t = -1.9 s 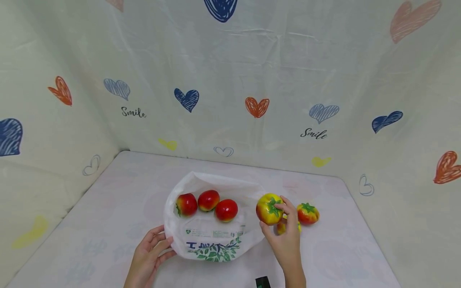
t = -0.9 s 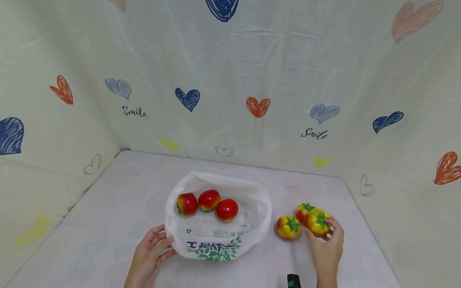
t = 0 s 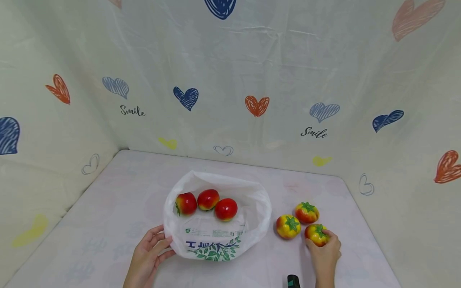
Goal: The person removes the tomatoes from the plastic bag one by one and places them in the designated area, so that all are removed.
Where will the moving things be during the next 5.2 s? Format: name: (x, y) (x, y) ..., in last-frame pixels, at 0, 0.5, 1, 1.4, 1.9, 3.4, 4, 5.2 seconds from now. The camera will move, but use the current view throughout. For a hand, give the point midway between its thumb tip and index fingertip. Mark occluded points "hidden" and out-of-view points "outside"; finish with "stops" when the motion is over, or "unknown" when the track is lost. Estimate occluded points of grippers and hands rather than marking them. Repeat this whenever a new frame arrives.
right hand: (318, 239) (316, 237) (315, 236) (316, 236) (318, 228) (245, 215) (224, 218) (219, 214)

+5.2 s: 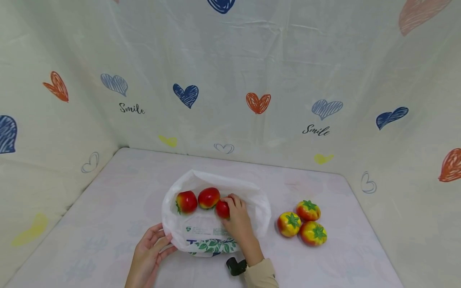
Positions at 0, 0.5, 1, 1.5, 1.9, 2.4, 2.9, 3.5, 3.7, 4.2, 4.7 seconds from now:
red and yellow tomato: (225, 209) (224, 210) (225, 219) (229, 218) (233, 220) (251, 217) (279, 215) (320, 219) (332, 223) (342, 235) (335, 237)
right hand: (220, 213) (219, 213) (219, 222) (223, 221) (230, 220) (250, 216) (282, 213) (330, 221) (342, 227) (356, 240) (351, 244)

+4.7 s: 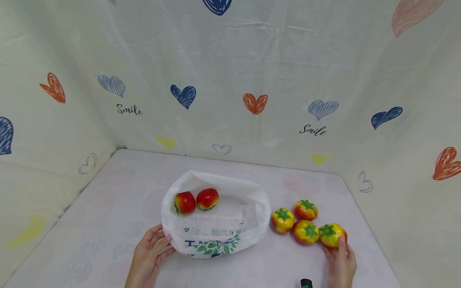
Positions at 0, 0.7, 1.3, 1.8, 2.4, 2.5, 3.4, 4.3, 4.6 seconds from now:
red and yellow tomato: (333, 236) (332, 220) (332, 220) (331, 210) (332, 208) (332, 209) (328, 226) stops
right hand: (348, 242) (339, 242) (344, 231) (347, 210) (331, 212) (331, 214) (335, 224) (347, 227) (340, 217)

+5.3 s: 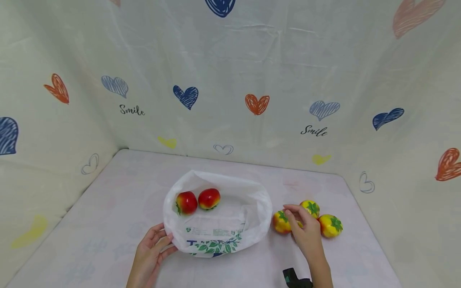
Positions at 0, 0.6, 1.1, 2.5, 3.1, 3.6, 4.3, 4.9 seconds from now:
red and yellow tomato: (209, 199) (209, 199) (209, 199) (207, 199) (207, 200) (206, 201) (212, 203) (216, 206)
right hand: (285, 211) (244, 212) (222, 206) (201, 204) (201, 202) (202, 202) (206, 206) (211, 206)

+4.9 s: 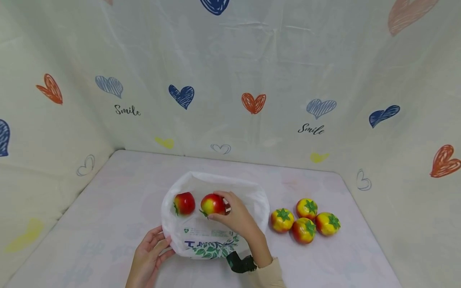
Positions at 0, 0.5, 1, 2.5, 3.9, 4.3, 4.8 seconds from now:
red and yellow tomato: (213, 206) (227, 215) (248, 214) (290, 236) (286, 242) stops
right hand: (208, 206) (227, 213) (254, 213) (294, 233) (298, 244) (297, 234) (278, 226)

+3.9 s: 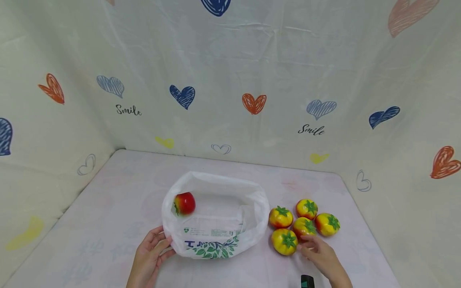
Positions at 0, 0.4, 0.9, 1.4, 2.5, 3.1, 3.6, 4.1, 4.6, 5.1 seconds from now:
right hand: (297, 244) (297, 234) (278, 226) (253, 225) (193, 221) (182, 207) (179, 205) (177, 203) stops

